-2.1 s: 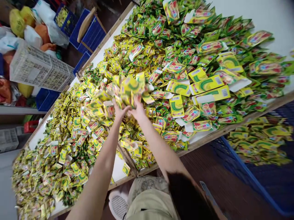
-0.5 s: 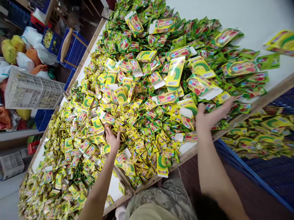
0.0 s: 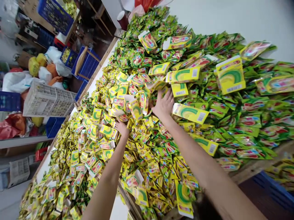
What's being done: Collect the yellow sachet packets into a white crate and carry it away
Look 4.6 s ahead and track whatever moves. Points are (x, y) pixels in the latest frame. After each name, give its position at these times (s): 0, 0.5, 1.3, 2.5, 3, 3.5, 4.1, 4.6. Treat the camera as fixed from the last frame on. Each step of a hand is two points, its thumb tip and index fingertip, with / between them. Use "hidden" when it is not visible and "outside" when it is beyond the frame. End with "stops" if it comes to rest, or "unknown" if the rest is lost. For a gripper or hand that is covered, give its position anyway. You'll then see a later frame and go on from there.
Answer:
bunch of yellow sachet packets: (131, 104) (119, 91) (116, 102) stops
flat yellow carton with green swirl: (203, 144) (203, 144) (203, 144) (198, 150) (169, 113) (172, 113) stops
left hand: (127, 119)/(116, 117) (112, 109)/(109, 103) (154, 179)/(140, 160) (140, 171)/(132, 160) (162, 173)/(159, 158) (140, 170)/(125, 156) (147, 155)/(133, 148) (117, 135)/(98, 133)
right hand: (150, 103)/(162, 90) (126, 104)/(122, 98) (155, 155)/(160, 145) (178, 157)/(175, 149) (154, 133)/(166, 122) (188, 159)/(200, 149) (151, 137)/(159, 130) (156, 119)/(164, 106)

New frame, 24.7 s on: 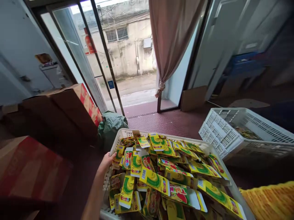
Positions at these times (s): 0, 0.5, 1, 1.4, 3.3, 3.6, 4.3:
white plastic crate of yellow packets: (170, 180) (173, 141) (176, 120) (187, 109) (235, 92) (250, 84) (286, 82)
left hand: (118, 152)/(114, 156) (139, 123)/(135, 127) (153, 102)/(148, 105) (166, 96)/(161, 98) unknown

